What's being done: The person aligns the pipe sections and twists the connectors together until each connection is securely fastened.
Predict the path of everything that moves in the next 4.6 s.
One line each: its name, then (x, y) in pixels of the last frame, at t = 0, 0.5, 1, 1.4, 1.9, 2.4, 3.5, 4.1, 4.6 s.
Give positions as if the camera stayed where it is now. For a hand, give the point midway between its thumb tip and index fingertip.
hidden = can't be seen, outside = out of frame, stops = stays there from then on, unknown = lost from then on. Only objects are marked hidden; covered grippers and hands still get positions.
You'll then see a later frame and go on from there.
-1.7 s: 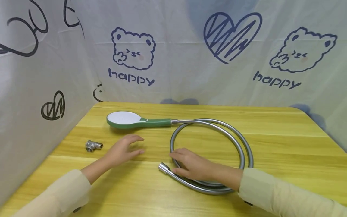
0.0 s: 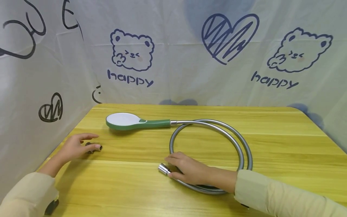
left hand: (103, 139) (95, 139) (92, 141) (91, 143) (93, 142) (93, 143) (93, 145) (94, 143) (96, 141)

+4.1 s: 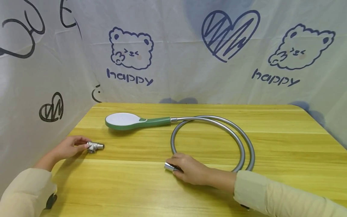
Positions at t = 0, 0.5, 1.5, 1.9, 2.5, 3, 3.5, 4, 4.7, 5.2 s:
small chrome angle valve: (95, 146) (97, 146) (99, 146) (105, 147) (114, 146) (120, 147) (128, 149) (133, 152) (137, 155) (141, 157)
left hand: (94, 143) (96, 141) (99, 142) (104, 142) (113, 141) (120, 142) (126, 144) (130, 147) (134, 150) (139, 151)

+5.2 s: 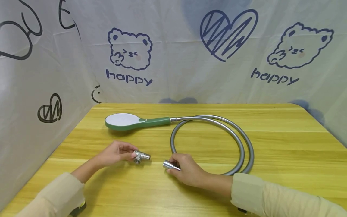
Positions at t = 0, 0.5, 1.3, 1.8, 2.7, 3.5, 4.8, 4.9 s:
small chrome angle valve: (141, 157) (146, 159) (153, 161) (154, 162) (154, 163) (155, 162) (162, 166) (162, 166)
left hand: (138, 151) (143, 154) (149, 156) (151, 157) (152, 157) (153, 157) (158, 162) (158, 162)
right hand: (167, 166) (166, 167) (166, 167) (165, 167) (165, 167) (167, 166) (174, 168) (175, 168)

